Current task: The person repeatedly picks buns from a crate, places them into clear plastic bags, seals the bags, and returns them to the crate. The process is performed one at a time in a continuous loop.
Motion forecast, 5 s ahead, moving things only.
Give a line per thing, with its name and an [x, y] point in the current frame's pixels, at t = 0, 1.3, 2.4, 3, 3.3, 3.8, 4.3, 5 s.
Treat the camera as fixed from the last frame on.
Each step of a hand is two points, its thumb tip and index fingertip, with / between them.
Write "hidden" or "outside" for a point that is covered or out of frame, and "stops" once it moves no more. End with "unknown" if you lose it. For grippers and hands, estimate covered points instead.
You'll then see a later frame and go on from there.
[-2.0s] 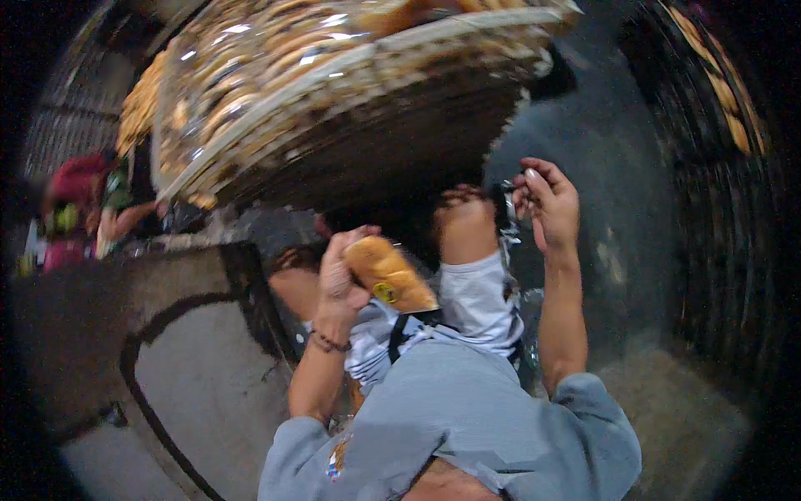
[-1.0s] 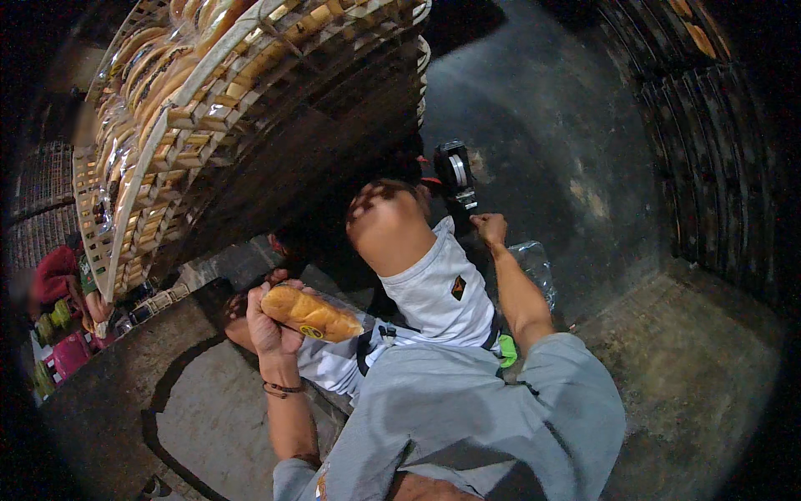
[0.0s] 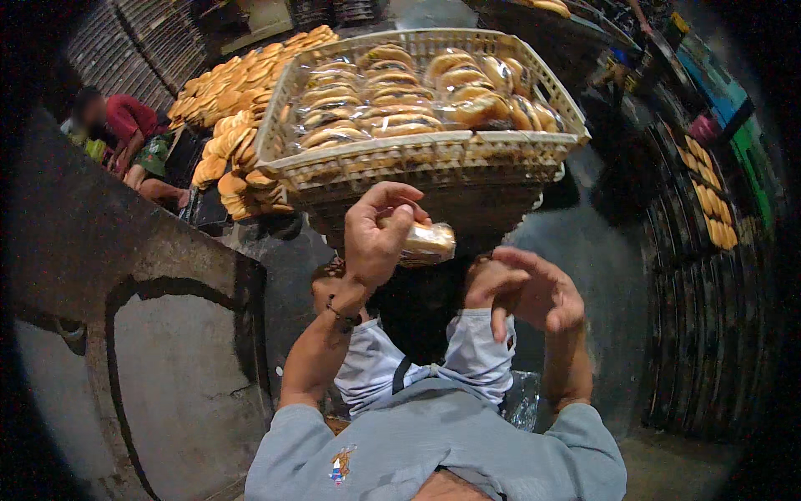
bun in clear bag with yellow label: [421, 240] [415, 237] [477, 127] [470, 110] stops
bun in clear bag with yellow label: [479, 111] [479, 111] [479, 111] [479, 111] [464, 116] [496, 141] [420, 278] [370, 262]
left hand: [406, 209]/[416, 197] [385, 207]/[407, 210] [440, 242]/[437, 231] [442, 228]/[437, 220] [442, 230]/[440, 221] [453, 258]/[453, 184] [421, 289]/[463, 248] [420, 268]/[441, 252]
right hand: [555, 328]/[493, 247] [448, 278]/[419, 256] [498, 130]/[488, 116] [535, 145]/[539, 134] [523, 118]/[521, 113] [574, 94]/[583, 109] [518, 217]/[528, 224] [486, 258]/[512, 223]

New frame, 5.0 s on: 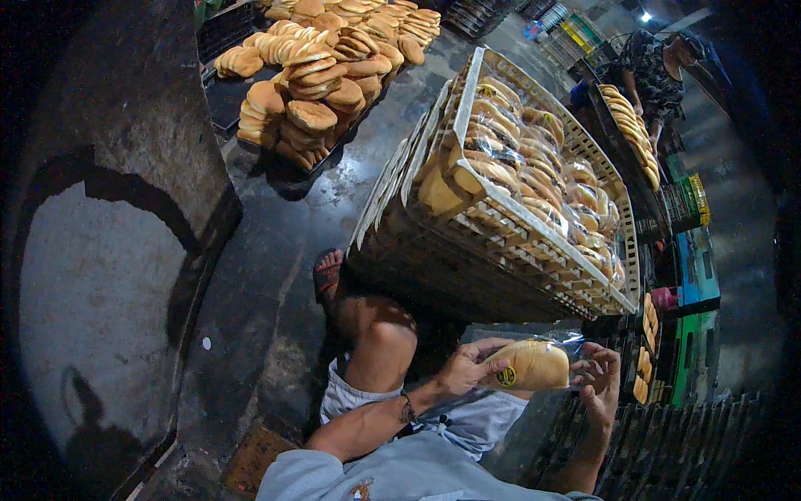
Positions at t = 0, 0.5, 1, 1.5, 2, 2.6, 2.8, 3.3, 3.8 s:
bun in clear bag with yellow label: [527, 366] [529, 374] [527, 390] [530, 384] [556, 410] [498, 397] [496, 409] [520, 384] [589, 390]
left hand: [508, 361]/[518, 348] [497, 350]/[514, 347] [499, 352]/[514, 359] [489, 343]/[509, 348] [470, 326]/[476, 332] [472, 410]/[494, 351] [469, 412]/[489, 357] [504, 376]/[500, 335] [565, 352]/[562, 343]
right hand: [587, 389]/[589, 359] [570, 393]/[585, 361] [554, 409]/[565, 394] [554, 404]/[562, 386] [553, 413]/[547, 412] [490, 387]/[492, 382] [498, 396]/[506, 387] [528, 370]/[524, 358] [579, 362]/[558, 363]

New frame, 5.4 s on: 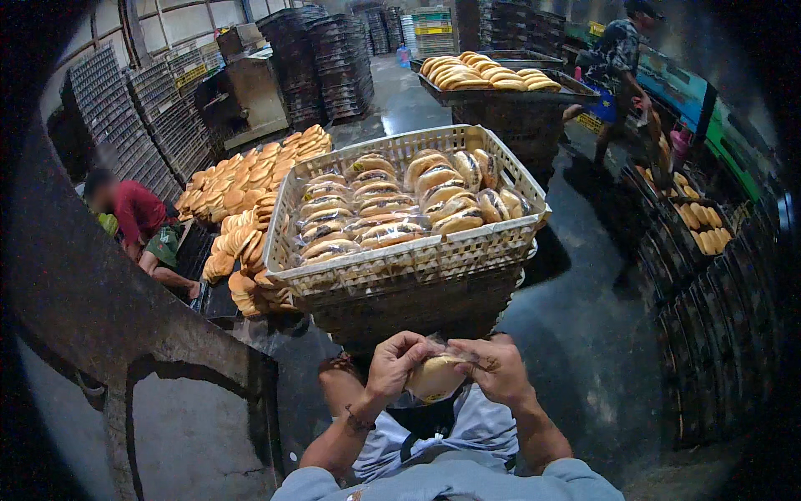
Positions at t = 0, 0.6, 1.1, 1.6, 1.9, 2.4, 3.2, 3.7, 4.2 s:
bun in clear bag with yellow label: [436, 377] [442, 380] [439, 400] [446, 403] [445, 395] [453, 393] [474, 378] [450, 377] [425, 383]
left hand: [423, 345]/[431, 342] [421, 342]/[432, 347] [432, 370]/[435, 374] [442, 378]/[443, 376] [443, 383]/[445, 369] [442, 382]/[446, 373] [465, 374]/[467, 367] [442, 371]/[439, 366] [419, 390]/[413, 388]
right hand: [454, 368]/[451, 349] [455, 366]/[456, 351] [458, 389]/[446, 379] [458, 390]/[450, 379] [450, 374]/[463, 360] [455, 377]/[474, 369] [479, 374]/[485, 364] [457, 373]/[463, 367] [435, 394]/[431, 388]

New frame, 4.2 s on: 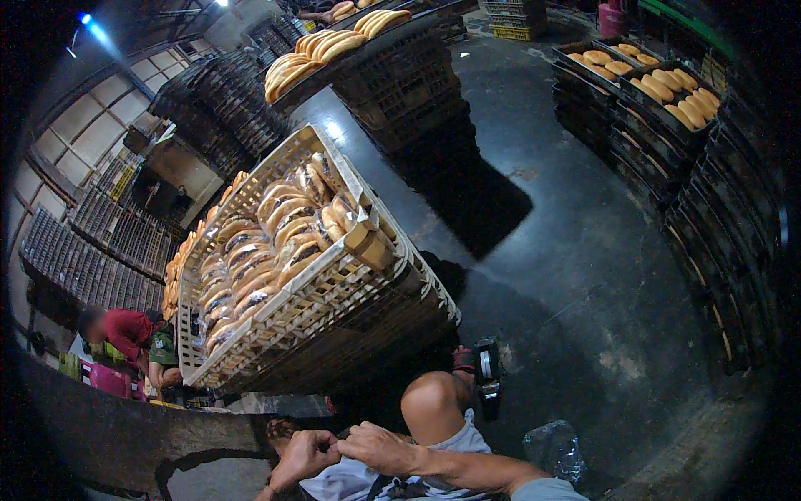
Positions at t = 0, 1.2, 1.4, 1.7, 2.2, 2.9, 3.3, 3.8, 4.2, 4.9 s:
bun in clear bag with yellow label: [340, 446] [305, 466] [290, 467] [295, 466] [326, 449] [366, 431] [365, 421] [344, 419] [334, 424] [321, 441]
left hand: [336, 454]/[332, 452] [292, 448]/[283, 430] [279, 455]/[262, 428] [283, 449]/[271, 439] [313, 420]/[301, 394] [371, 457]/[359, 448] [364, 432]/[365, 397] [322, 388]/[352, 379] [298, 397]/[318, 389] [284, 419]/[299, 408]
right hand: [353, 455]/[345, 452] [305, 457]/[315, 448] [298, 464]/[287, 454] [297, 458]/[281, 446] [341, 432]/[320, 426] [386, 457]/[387, 450] [381, 427]/[397, 414] [350, 404]/[356, 390] [508, 363]/[509, 359] [495, 379]/[497, 383]

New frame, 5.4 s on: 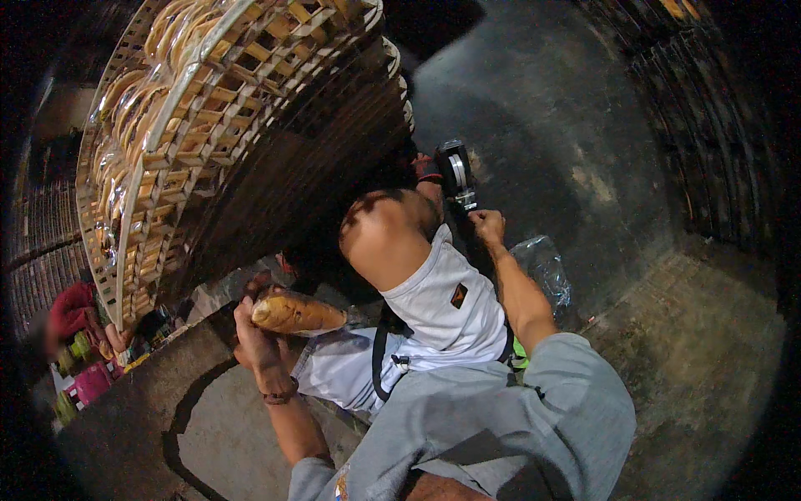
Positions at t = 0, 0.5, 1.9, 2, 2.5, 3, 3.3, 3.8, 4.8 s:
bun in clear bag with yellow label: [298, 314] [292, 312] [234, 348] [235, 345] [237, 337] [248, 272] [259, 211] outside [224, 60]
left hand: [239, 299]/[255, 280] [233, 306]/[250, 268] [198, 352]/[182, 285] [200, 350]/[183, 283] [196, 346]/[198, 284] [192, 278]/[219, 246] [206, 341]/[240, 266] [328, 223]/[324, 203] [288, 321]/[282, 300]
right hand: [468, 214]/[471, 215] [479, 189]/[474, 188] [299, 399]/[211, 280] [310, 395]/[215, 292] [308, 314]/[231, 285] [335, 301]/[268, 286] [308, 263]/[275, 190] outside [274, 42]/[266, 40]

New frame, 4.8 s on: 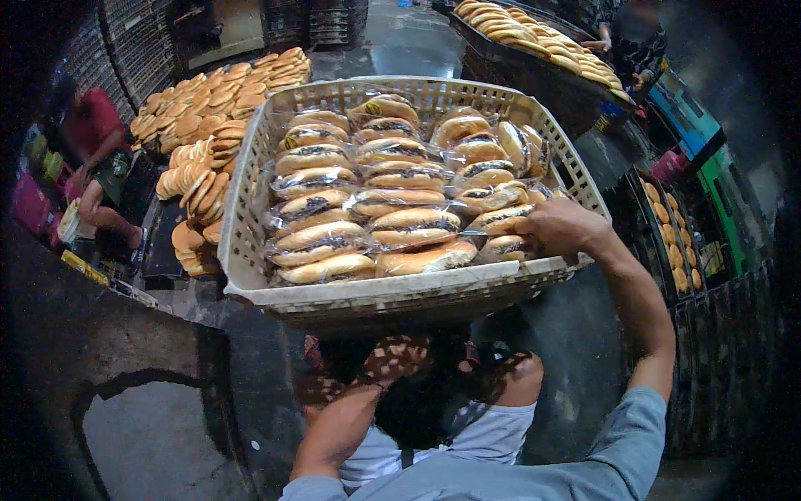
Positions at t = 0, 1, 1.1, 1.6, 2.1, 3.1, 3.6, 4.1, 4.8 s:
bun in clear bag with yellow label: [384, 111] [387, 71] [397, 43] [485, 402] [500, 414] [446, 382] [470, 393] [489, 397] [497, 383]
left hand: [379, 409]/[371, 389] [366, 401]/[360, 383] [374, 399]/[367, 378] [442, 416]/[455, 379] [405, 376]/[393, 347] [446, 405]/[430, 346] [480, 420]/[471, 351] [508, 413]/[508, 367] [496, 384]/[498, 368]
right hand: [542, 248]/[534, 238] [414, 60]/[420, 52] [421, 41]/[432, 30] [508, 384]/[507, 367] [510, 394]/[506, 374] [486, 384]/[482, 382] [515, 382]/[496, 381] [533, 376]/[509, 376] [513, 397]/[553, 355]

